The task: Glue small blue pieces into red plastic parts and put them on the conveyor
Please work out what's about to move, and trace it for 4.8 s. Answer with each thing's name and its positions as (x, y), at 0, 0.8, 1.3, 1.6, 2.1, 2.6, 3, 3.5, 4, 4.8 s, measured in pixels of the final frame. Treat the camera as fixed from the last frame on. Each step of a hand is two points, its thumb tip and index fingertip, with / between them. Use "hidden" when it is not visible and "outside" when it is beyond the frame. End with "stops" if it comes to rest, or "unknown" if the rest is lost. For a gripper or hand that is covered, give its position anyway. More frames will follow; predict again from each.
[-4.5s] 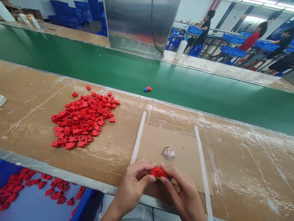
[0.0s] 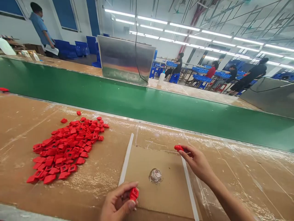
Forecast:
red plastic cap: (134, 194) (135, 195) (134, 197) (134, 199) (137, 202) (139, 204) (139, 204) (139, 204) (139, 205) (145, 209)
red plastic part with blue tip: (179, 148) (169, 175) (167, 175) (165, 175) (171, 175) (153, 202) (149, 202) (149, 204) (147, 206) (150, 217)
left hand: (135, 202)/(138, 186) (137, 200)/(139, 186) (135, 202)/(138, 187) (133, 208)/(137, 189) (138, 212)/(139, 194) (141, 215)/(142, 197) (141, 212)/(143, 198) (141, 212)/(142, 197) (140, 209)/(145, 199) outside/(149, 218)
right hand: (180, 150)/(177, 149) (170, 178)/(166, 172) (168, 179)/(164, 172) (167, 180)/(163, 171) (173, 183)/(170, 172) (154, 210)/(151, 197) (149, 209)/(146, 196) (147, 212)/(144, 198) (147, 212)/(144, 209) outside/(153, 215)

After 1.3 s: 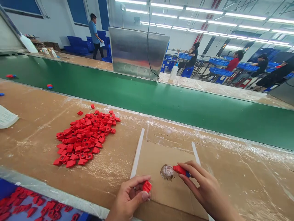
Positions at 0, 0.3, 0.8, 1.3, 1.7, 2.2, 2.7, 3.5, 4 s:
red plastic cap: (147, 187) (147, 189) (150, 192) (153, 195) (152, 194) (153, 194) (152, 195) (159, 199) (157, 200)
red plastic part with blue tip: (181, 171) (180, 170) (187, 171) (166, 194) (162, 194) (162, 196) (160, 197) (164, 208) (161, 208)
left hand: (149, 192)/(150, 178) (147, 197)/(150, 180) (152, 201)/(152, 185) (155, 204)/(155, 188) (155, 202)/(156, 189) (154, 201)/(155, 188) (154, 199)/(157, 191) (170, 215)/(161, 208) (166, 211)/(155, 217)
right hand: (183, 174)/(178, 167) (182, 175)/(177, 166) (189, 179)/(185, 168) (168, 202)/(163, 190) (162, 201)/(159, 187) (160, 203)/(157, 190) (160, 203)/(157, 200) (174, 214)/(168, 207) (173, 214)/(167, 212)

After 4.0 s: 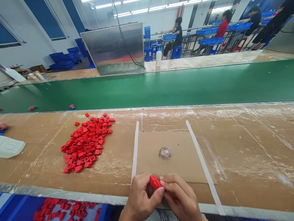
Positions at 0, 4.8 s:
left hand: (164, 187)/(156, 195) (139, 130)/(140, 127)
right hand: (167, 187)/(161, 187) (173, 120)/(172, 122)

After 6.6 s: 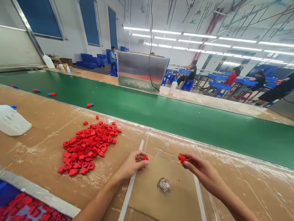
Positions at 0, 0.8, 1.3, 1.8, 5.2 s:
red plastic cap: (146, 158) (152, 193) (152, 200) (153, 205) hidden
red plastic part with blue tip: (182, 160) (173, 186) (172, 186) (156, 201) hidden
red plastic part with blue tip: (90, 105) (90, 105) (90, 105) (90, 105) (119, 112)
left hand: (151, 162)/(148, 158) (155, 199)/(154, 190) (156, 208)/(154, 194) (158, 213)/(157, 199) unknown
right hand: (184, 160)/(179, 156) (179, 189)/(174, 183) (180, 189)/(175, 181) (165, 209)/(163, 195) (124, 121)/(123, 117)

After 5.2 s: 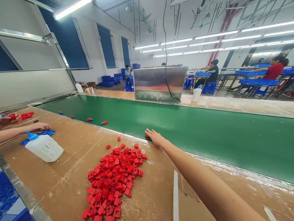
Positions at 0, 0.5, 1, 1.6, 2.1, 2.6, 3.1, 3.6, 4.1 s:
red plastic part with blue tip: (147, 136) (152, 141) (221, 211) hidden outside outside outside outside outside
right hand: (149, 140)/(147, 135) (152, 140)/(152, 137) (185, 162)/(182, 157) outside outside outside outside outside outside

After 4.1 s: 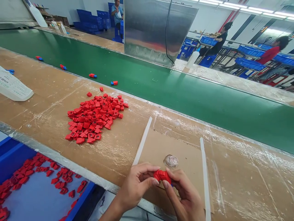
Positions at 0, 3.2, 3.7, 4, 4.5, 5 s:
red plastic cap: hidden (115, 132) (125, 142) (131, 149) (143, 162) (161, 175)
red plastic part with blue tip: (114, 83) (114, 83) (135, 75) (135, 80) hidden (210, 168)
left hand: (161, 180)/(163, 171) (118, 134)/(116, 128) unknown

